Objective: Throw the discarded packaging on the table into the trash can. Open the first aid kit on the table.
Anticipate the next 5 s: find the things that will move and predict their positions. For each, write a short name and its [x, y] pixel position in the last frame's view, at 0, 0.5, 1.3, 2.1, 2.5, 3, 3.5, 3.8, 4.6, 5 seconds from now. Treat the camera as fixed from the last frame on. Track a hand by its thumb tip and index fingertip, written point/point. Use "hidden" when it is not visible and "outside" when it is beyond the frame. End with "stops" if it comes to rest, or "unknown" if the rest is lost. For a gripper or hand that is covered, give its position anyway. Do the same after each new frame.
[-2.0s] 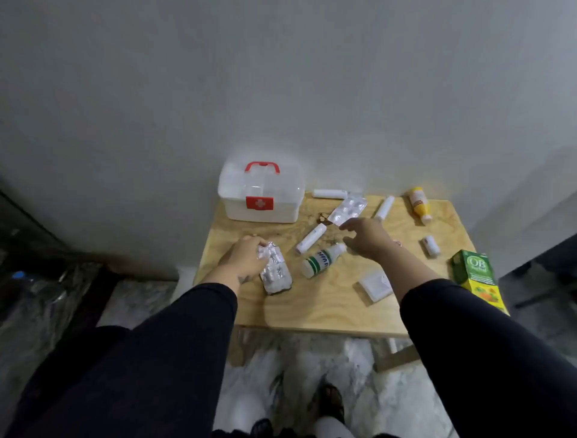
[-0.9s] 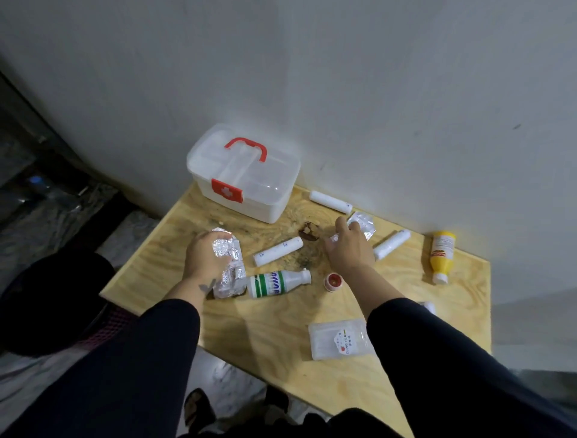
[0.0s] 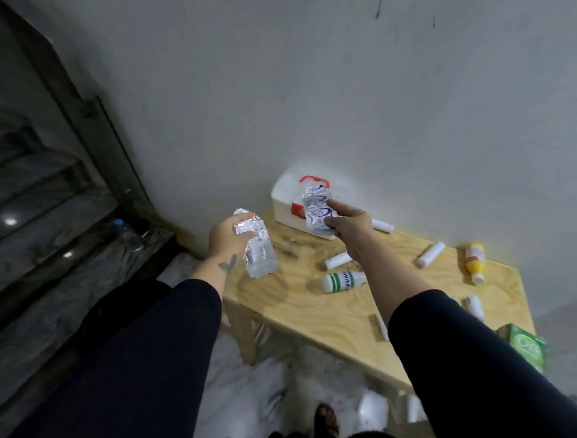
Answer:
silver blister pack: [256, 244] [104, 299] [101, 311] [87, 295] hidden hidden hidden hidden hidden hidden
silver blister pack with blue print: [318, 210] [156, 255] [113, 291] hidden hidden hidden hidden hidden hidden hidden
left hand: [251, 234]/[255, 215] [107, 287]/[112, 264] [97, 311]/[97, 301] [104, 260]/[107, 253] [187, 203]/[194, 193] [282, 205]/[297, 184] [291, 203]/[304, 180] [290, 203]/[303, 179] [300, 156]/[309, 140] [308, 141]/[316, 129]
right hand: [325, 223]/[327, 205] [171, 268]/[167, 245] [125, 297]/[125, 286] [130, 257]/[134, 247] [212, 209]/[216, 195] [305, 214]/[311, 191] [303, 221]/[313, 193] [305, 222]/[308, 203] [328, 210]/[354, 201] [325, 217]/[349, 208]

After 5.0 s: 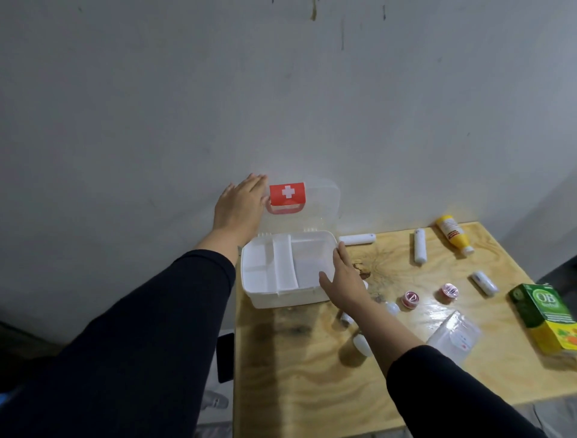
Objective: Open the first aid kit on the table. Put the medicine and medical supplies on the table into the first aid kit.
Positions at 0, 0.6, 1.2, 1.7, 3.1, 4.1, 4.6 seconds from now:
green and yellow medicine box: [545, 319] [545, 319] [545, 319] [543, 314] [327, 258] [303, 272] [303, 272]
left hand: [263, 193]/[262, 173] [317, 247]/[326, 216] [490, 356]/[482, 319] [516, 336]/[502, 310] [310, 294]/[282, 262] [303, 275]/[280, 246] [451, 301]/[433, 271]
right hand: [321, 270]/[336, 244] [363, 287]/[372, 268] [544, 377]/[560, 354] [553, 345]/[568, 327] [344, 260]/[337, 241] [323, 257]/[312, 245] [474, 295]/[455, 277]

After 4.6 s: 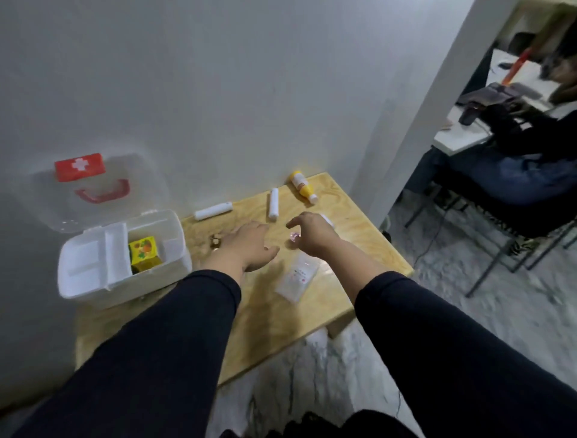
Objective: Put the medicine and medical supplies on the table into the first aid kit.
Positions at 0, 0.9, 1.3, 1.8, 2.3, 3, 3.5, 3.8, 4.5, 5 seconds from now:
clear plastic bottle: [298, 276] [311, 277] [279, 233] [155, 234] [140, 248] stops
white bottle with green label: [229, 292] [229, 292] [229, 292] [229, 292] [229, 292] [229, 292] [228, 295] [214, 252] [147, 225] [157, 242]
left hand: [277, 246]/[268, 223] [308, 266]/[294, 245] [264, 237]/[248, 225] [136, 261]/[112, 239] [123, 276]/[104, 255] [124, 276]/[103, 256] [123, 277]/[103, 255] [124, 278]/[105, 257] [122, 275]/[103, 255] [124, 272]/[98, 246]
right hand: [299, 235]/[287, 224] [324, 281]/[315, 262] [295, 240]/[287, 216] [176, 235]/[170, 213] [149, 254]/[141, 238] [215, 237]/[217, 228] [219, 278]/[241, 263] [204, 239]/[220, 215] [140, 226]/[134, 201] [144, 235]/[142, 216]

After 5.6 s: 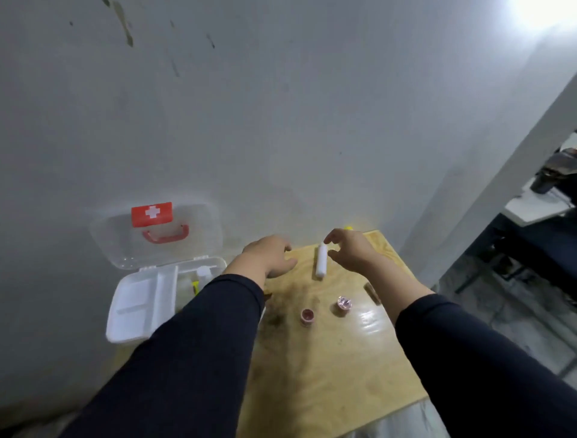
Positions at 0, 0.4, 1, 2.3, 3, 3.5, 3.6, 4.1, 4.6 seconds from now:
yellow bottle with white cap: [348, 229] [355, 240] [358, 234] [206, 294] [214, 294] stops
long white bandage roll: [321, 260] [321, 260] [321, 260] [321, 260] [321, 260] [320, 261] [319, 262] [299, 263] [271, 275]
left hand: [298, 258]/[290, 247] [334, 252]/[326, 246] [337, 254]/[329, 246] [187, 325]/[172, 307] [231, 268]/[231, 255] [275, 261]/[271, 254] [278, 265]/[274, 260] [276, 279]/[271, 274] [266, 282]/[260, 276]
right hand: [331, 251]/[325, 242] [359, 248]/[361, 240] [367, 232]/[363, 222] [208, 290]/[200, 280] [271, 259]/[270, 252] [325, 244]/[320, 237] [323, 246]/[320, 239] [305, 261]/[296, 249] [276, 270]/[261, 260]

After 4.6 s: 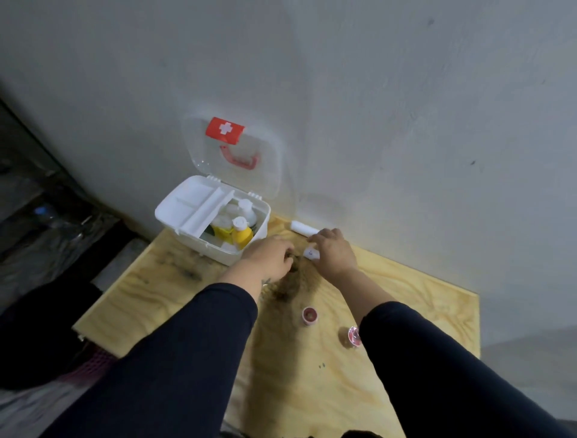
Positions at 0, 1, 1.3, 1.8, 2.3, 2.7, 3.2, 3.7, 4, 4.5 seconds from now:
long white bandage roll: [312, 254] [346, 240] [302, 214] [199, 206] [211, 223] [210, 231] stops
long white bandage roll: [307, 230] [336, 203] [307, 164] [209, 161] [208, 208] [211, 223] stops
long white bandage roll: [265, 283] [265, 283] [265, 283] [265, 283] [265, 283] [265, 283] [261, 286] [310, 285] [400, 336] [422, 344]
left hand: [292, 256]/[294, 246] [303, 214]/[310, 204] [249, 187]/[262, 168] [191, 233]/[195, 209] [190, 230]/[196, 204] [190, 230]/[197, 201] [189, 232]/[195, 204] [232, 209]/[242, 185] [320, 273]/[330, 242] [355, 317]/[365, 286]
right hand: [315, 252]/[309, 234] [330, 225]/[346, 201] [290, 190]/[308, 168] [190, 180]/[214, 165] [198, 227]/[220, 205] [212, 214]/[226, 203] [256, 267]/[279, 266] [301, 275]/[305, 258] [383, 331]/[396, 312] [402, 345]/[413, 333]

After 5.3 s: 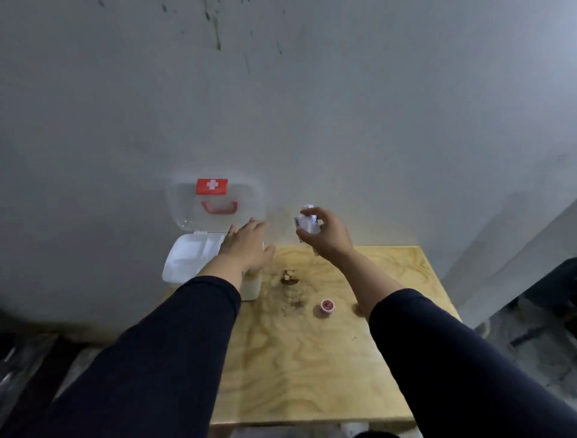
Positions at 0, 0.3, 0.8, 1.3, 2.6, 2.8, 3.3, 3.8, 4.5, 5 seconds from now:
long white bandage roll: [312, 226] [221, 230] [196, 256] [203, 257] [207, 261] stops
short white bandage roll: [303, 223] [213, 233] [182, 269] hidden [182, 271] stops
small red and white tape roll: [326, 307] [326, 307] [326, 307] [326, 307] [326, 307] [326, 307] [296, 299] [247, 276] [183, 244] [183, 244]
small red and white tape roll: [365, 306] [365, 306] [365, 306] [365, 306] [358, 303] [337, 295] [321, 288] [235, 228] [191, 236] [193, 248]
left hand: [274, 242]/[267, 217] [204, 258]/[191, 231] [183, 277]/[171, 250] [182, 264]/[177, 239] [320, 312]/[315, 303] [315, 309]/[310, 296] [301, 305]/[295, 297] [218, 254]/[213, 233] [192, 277]/[177, 241] [191, 277]/[177, 239]
right hand: [298, 231]/[301, 212] [208, 241]/[213, 224] [175, 266]/[185, 249] [206, 241]/[206, 232] [360, 304]/[353, 297] [339, 297]/[331, 290] [323, 287]/[315, 284] [234, 230]/[229, 224] [185, 242]/[185, 232] [194, 250]/[191, 236]

